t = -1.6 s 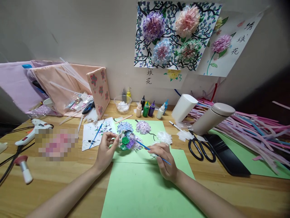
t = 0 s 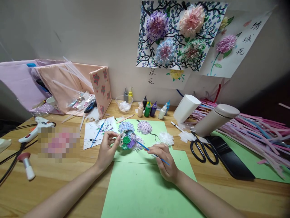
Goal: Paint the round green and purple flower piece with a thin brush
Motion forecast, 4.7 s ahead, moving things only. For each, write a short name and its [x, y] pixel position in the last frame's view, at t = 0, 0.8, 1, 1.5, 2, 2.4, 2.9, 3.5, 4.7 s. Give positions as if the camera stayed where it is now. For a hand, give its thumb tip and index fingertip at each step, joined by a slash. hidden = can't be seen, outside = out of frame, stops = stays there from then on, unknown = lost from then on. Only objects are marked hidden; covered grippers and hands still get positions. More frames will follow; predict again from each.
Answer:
small round paint palette with green and purple paint: [128, 140] [127, 140] [128, 141] [128, 141] [128, 140] [128, 140] [127, 139] [127, 140] [123, 135]
thin blue paintbrush: [151, 151] [155, 149] [154, 150] [156, 152] [153, 150] [153, 150] [153, 149] [153, 150] [157, 157]
left hand: [119, 137]/[116, 136] [119, 137]/[115, 136] [119, 138]/[116, 136] [119, 137]/[116, 136] [119, 137]/[116, 136] [118, 137]/[116, 136] [118, 137]/[115, 136] [119, 137]/[116, 136] [114, 134]/[111, 134]
right hand: [157, 158]/[148, 153] [161, 154]/[152, 150] [160, 156]/[152, 152] [160, 157]/[152, 153] [159, 156]/[150, 151] [158, 156]/[150, 151] [158, 156]/[150, 150] [157, 156]/[149, 151] [164, 158]/[156, 160]

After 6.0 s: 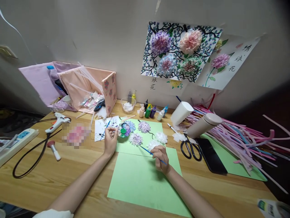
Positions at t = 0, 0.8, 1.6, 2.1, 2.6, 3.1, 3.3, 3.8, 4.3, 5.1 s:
small round paint palette with green and purple paint: [124, 131] [126, 133] [129, 135] [129, 135] [129, 135] [129, 136] [129, 136] [130, 136] [127, 133] [127, 133]
thin blue paintbrush: [152, 154] [154, 149] [147, 147] [148, 146] [146, 146] [149, 148] [148, 147] [149, 146] [154, 153] [155, 154]
left hand: [117, 130]/[114, 130] [120, 131]/[117, 131] [122, 133]/[119, 132] [123, 133]/[120, 132] [123, 133]/[120, 132] [123, 134]/[120, 132] [123, 134]/[120, 133] [123, 134]/[120, 133] [120, 131]/[117, 131] [121, 131]/[117, 131]
right hand: [156, 157]/[153, 159] [160, 151]/[155, 152] [150, 151]/[145, 148] [152, 151]/[146, 148] [150, 151]/[145, 148] [151, 151]/[145, 148] [150, 151]/[145, 148] [151, 150]/[146, 147] [159, 156]/[153, 156] [159, 156]/[154, 156]

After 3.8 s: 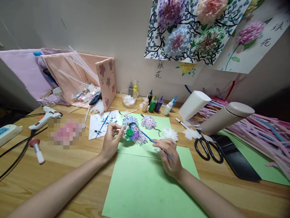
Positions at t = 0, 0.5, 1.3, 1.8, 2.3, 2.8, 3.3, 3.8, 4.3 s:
small round paint palette with green and purple paint: [131, 133] [127, 128] [127, 128] [128, 128] [128, 129] [129, 130] [130, 132] stops
thin blue paintbrush: [157, 145] [163, 154] [165, 155] [159, 153] [162, 152] [156, 146] [154, 143] [153, 145] [155, 145]
right hand: [160, 149]/[153, 145] [171, 158]/[163, 158] [172, 157]/[164, 158] [165, 155]/[158, 157] [169, 153]/[160, 155] [162, 151]/[154, 146] [160, 149]/[152, 142] [159, 150]/[150, 146] [160, 151]/[151, 146]

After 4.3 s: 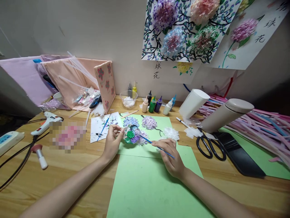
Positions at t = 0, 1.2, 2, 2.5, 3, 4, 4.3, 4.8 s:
thin blue paintbrush: [156, 146] [156, 146] [163, 151] [160, 150] [159, 152] [158, 148] [161, 148] [159, 144]
right hand: [161, 151]/[152, 147] [162, 151]/[153, 147] [166, 153]/[160, 153] [164, 152]/[159, 153] [164, 153]/[158, 154] [163, 150]/[157, 150] [164, 150]/[159, 150] [162, 148]/[155, 146]

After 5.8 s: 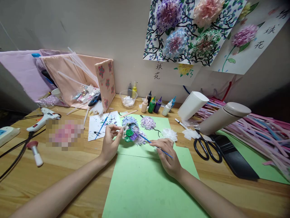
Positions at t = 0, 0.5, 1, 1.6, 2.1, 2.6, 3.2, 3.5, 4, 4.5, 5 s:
thin blue paintbrush: [155, 145] [162, 145] [160, 148] [161, 149] [160, 150] [161, 148] [154, 144] [152, 144] [153, 147] [154, 146] [157, 145]
left hand: [122, 131]/[118, 129] [120, 129]/[116, 128] [118, 127]/[114, 126] [118, 126]/[114, 126] [118, 126]/[114, 126] [120, 127]/[115, 127] [122, 130]/[117, 129] stops
right hand: [158, 149]/[150, 146] [167, 149]/[158, 147] [162, 148]/[157, 148] [161, 149]/[156, 149] [159, 151]/[155, 150] [163, 150]/[156, 148] [157, 150]/[150, 145] [156, 150]/[149, 144] [156, 151]/[148, 146] [158, 150]/[150, 144] [161, 150]/[153, 146]

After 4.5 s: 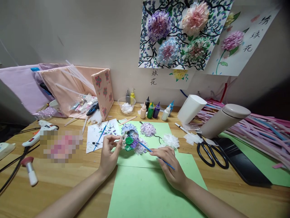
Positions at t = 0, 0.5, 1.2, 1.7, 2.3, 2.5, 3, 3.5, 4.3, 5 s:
small round paint palette with green and purple paint: [130, 140] [130, 140] [130, 141] [130, 141] [131, 141] [130, 141] [130, 141] [129, 141] [126, 136] [128, 138]
left hand: [122, 141]/[117, 139] [121, 140]/[116, 138] [121, 140]/[116, 138] [122, 141]/[117, 139] [121, 141]/[117, 139] [121, 141]/[117, 139] [121, 141]/[117, 139] [121, 140]/[116, 139] [117, 136]/[113, 136] [119, 138]/[115, 137]
right hand: [160, 159]/[151, 153] [163, 160]/[154, 155] [163, 160]/[154, 157] [162, 160]/[152, 156] [163, 160]/[154, 157] [162, 162]/[153, 159] [164, 160]/[155, 157] [162, 163]/[153, 159] stops

